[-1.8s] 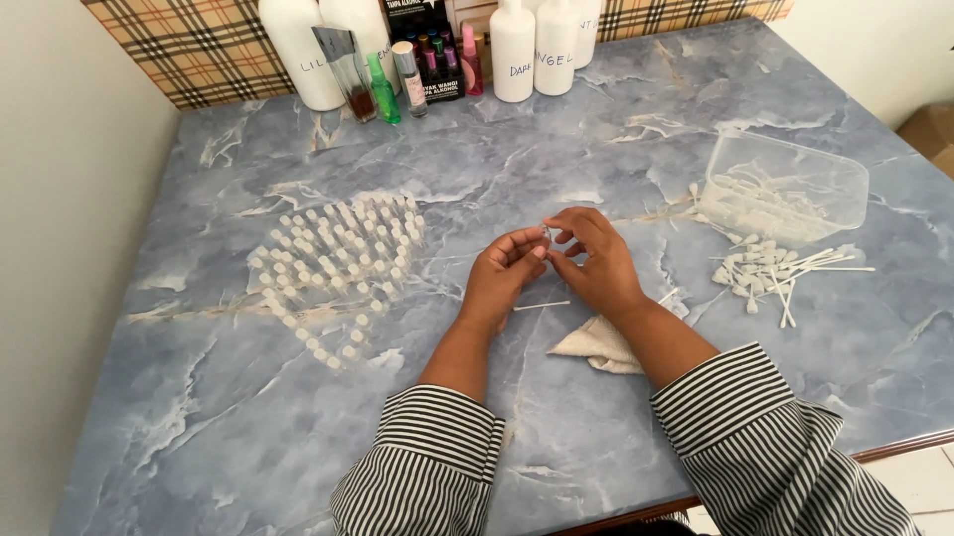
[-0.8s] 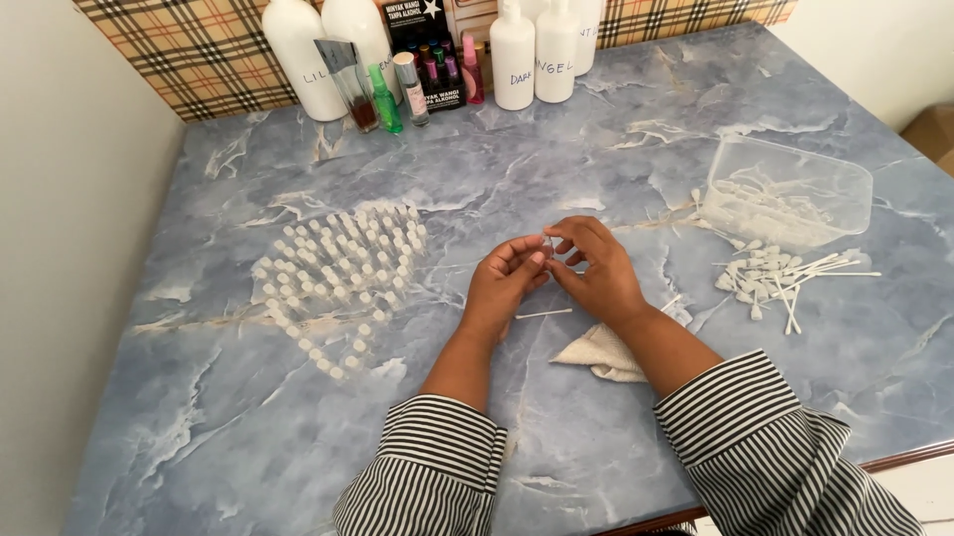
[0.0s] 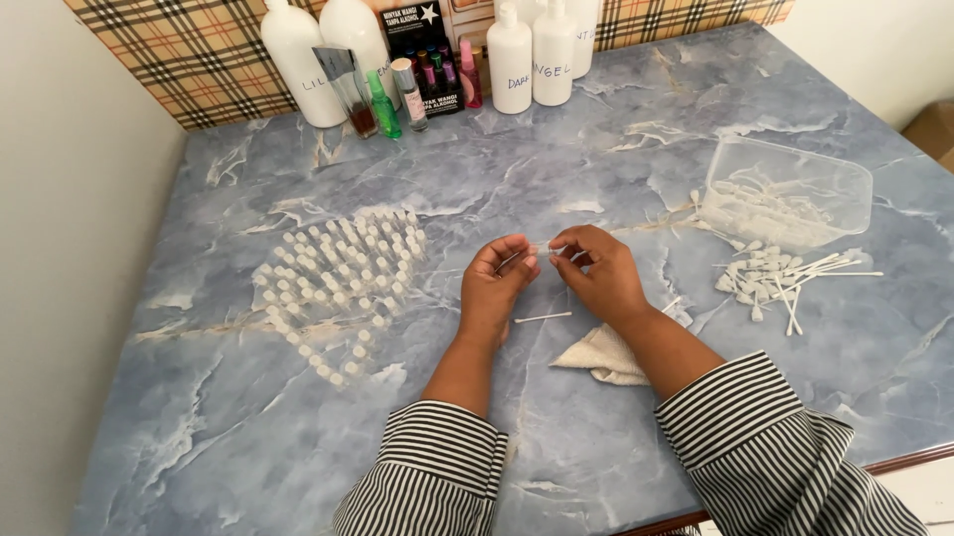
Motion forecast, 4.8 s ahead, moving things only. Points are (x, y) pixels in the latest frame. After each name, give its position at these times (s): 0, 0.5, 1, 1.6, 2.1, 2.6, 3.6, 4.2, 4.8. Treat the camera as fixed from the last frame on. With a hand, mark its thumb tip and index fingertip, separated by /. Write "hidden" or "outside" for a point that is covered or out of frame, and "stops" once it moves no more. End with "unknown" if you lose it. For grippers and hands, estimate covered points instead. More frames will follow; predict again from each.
small clear vial: (541, 250) (543, 249) (545, 254) (542, 251) (545, 252) (551, 256) (517, 260) (529, 252) (544, 255)
cream cloth: (601, 356) (601, 356) (601, 356) (601, 356) (601, 356) (601, 356) (610, 353) (590, 307) (560, 285)
left hand: (535, 261)/(522, 239) (535, 257)/(529, 239) (538, 261)/(540, 241) (536, 259)/(528, 240) (537, 259)/(534, 242) (550, 266)/(545, 245) (531, 255)/(525, 237) (534, 258)/(528, 239) (553, 272)/(546, 250)
right hand: (555, 259)/(554, 244) (555, 255)/(555, 242) (550, 259)/(550, 249) (556, 261)/(559, 247) (551, 256)/(555, 245) (552, 256)/(554, 245) (603, 345)/(593, 320) (582, 280)/(576, 266) (563, 253)/(555, 243)

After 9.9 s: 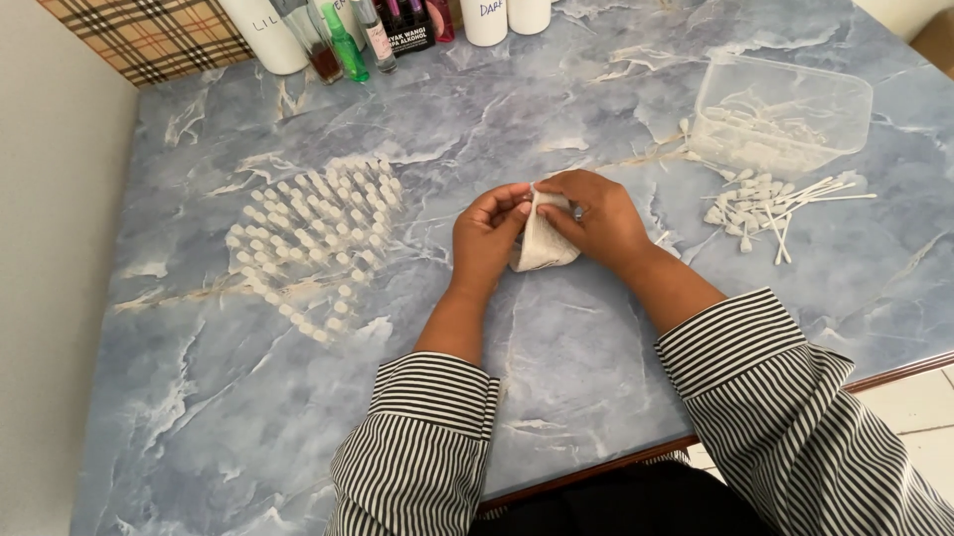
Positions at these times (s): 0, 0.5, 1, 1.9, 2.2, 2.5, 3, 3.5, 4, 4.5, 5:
small clear vial: (528, 197) (520, 192) (530, 195) (530, 195) (525, 196) (514, 193) (509, 189) (509, 198) (512, 196) (528, 204) (520, 203)
cream cloth: (544, 237) (544, 232) (544, 235) (547, 237) (544, 246) (569, 280) (581, 298) stops
white cotton swab: hidden hidden hidden hidden hidden hidden hidden (570, 221) (565, 184) (541, 207) (540, 199)
left hand: (529, 204)/(525, 183) (517, 196)/(514, 182) (529, 204)/(524, 187) (531, 201)/(529, 189) (518, 195)/(521, 184) (512, 193)/(515, 179) (513, 198)/(513, 170) (523, 202)/(518, 176) (519, 202)/(521, 184) (530, 214)/(534, 191) (525, 212)/(525, 191)
right hand: (540, 205)/(537, 186) (544, 197)/(543, 180) (541, 199)/(540, 185) (545, 198)/(544, 191) (542, 215)/(541, 204) (559, 257)/(554, 247) (556, 259)/(555, 244) (575, 220)/(583, 216) (576, 184)/(587, 190) (552, 208)/(558, 204) (554, 200)/(558, 202)

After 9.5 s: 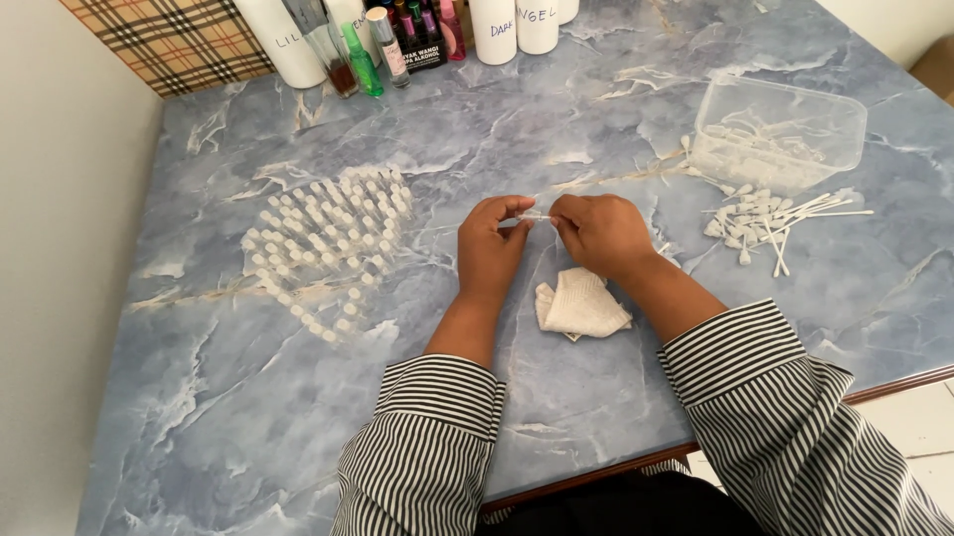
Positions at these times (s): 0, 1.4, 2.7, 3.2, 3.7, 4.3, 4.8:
small clear vial: (525, 217) (504, 204) (539, 218) (540, 220) hidden hidden hidden
white cotton swab: (546, 217) (539, 248) (550, 252) stops
left hand: (529, 221)/(530, 203) (516, 208)/(507, 189) (539, 233)/(541, 211) (539, 237)/(538, 203) (537, 227)/(531, 191) (576, 196)/(586, 190) (720, 220)/(736, 200)
right hand: (558, 216)/(561, 220) (551, 246)/(548, 241) (553, 230)/(545, 214) (556, 229)/(550, 213) (569, 214)/(564, 203) (622, 164)/(616, 160) (735, 198)/(725, 194)

